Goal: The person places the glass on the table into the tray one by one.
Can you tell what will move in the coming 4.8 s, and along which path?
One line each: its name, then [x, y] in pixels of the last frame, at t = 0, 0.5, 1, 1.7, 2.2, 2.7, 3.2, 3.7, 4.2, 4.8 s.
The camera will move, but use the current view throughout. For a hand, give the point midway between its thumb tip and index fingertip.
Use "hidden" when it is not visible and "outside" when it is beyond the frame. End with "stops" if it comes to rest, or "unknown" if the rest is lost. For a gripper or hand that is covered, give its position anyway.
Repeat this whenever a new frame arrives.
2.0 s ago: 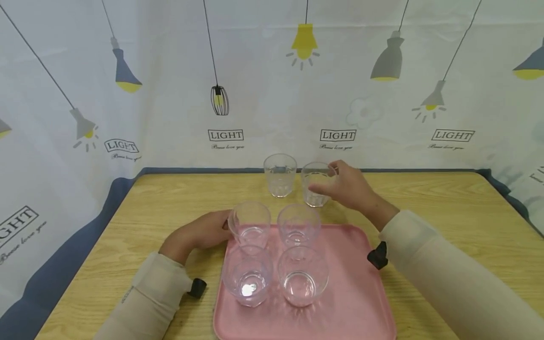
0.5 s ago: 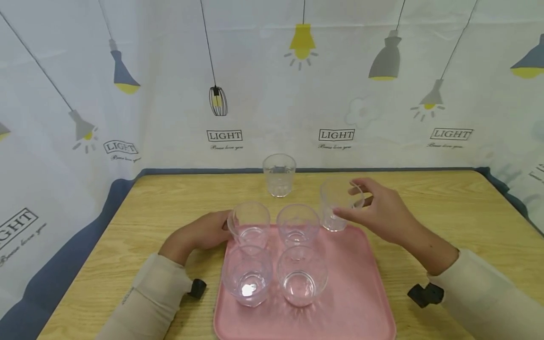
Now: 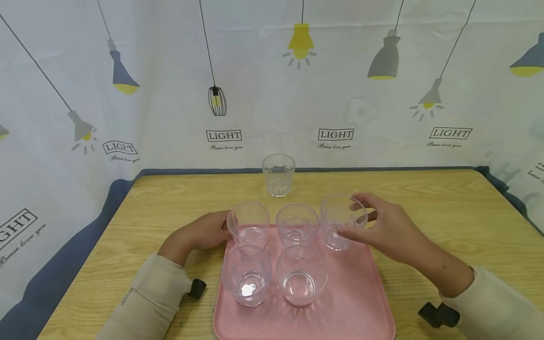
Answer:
clear faceted glass: [341, 221] [343, 228] [343, 232] stops
right hand: [340, 210] [341, 216] [342, 220] [341, 221] [341, 216] [338, 204] [331, 195] [320, 187] [308, 182] [300, 170]

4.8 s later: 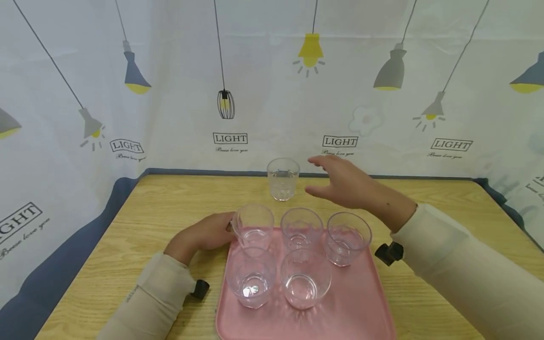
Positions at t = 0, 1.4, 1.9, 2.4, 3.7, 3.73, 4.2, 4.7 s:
clear faceted glass: [283, 179] [283, 179] [282, 180] [281, 179] [287, 187] [287, 187] [290, 191] [292, 194]
right hand: [306, 174] [287, 166] [284, 175] [284, 182] [286, 178] [287, 177] [290, 181] [295, 186]

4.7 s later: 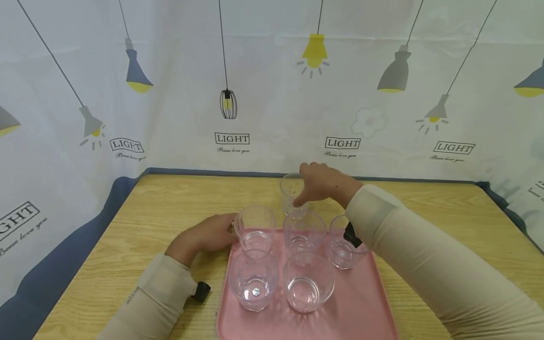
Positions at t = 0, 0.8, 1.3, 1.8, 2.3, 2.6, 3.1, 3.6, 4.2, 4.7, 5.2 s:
clear faceted glass: [295, 195] [308, 175] [328, 167] [354, 173] [375, 180] [385, 182] [400, 199] [407, 224] [410, 245] [388, 265] [375, 275]
right hand: [297, 187] [311, 169] [330, 161] [352, 163] [373, 168] [384, 172] [397, 189] [400, 212] [398, 233] [378, 255] [365, 264]

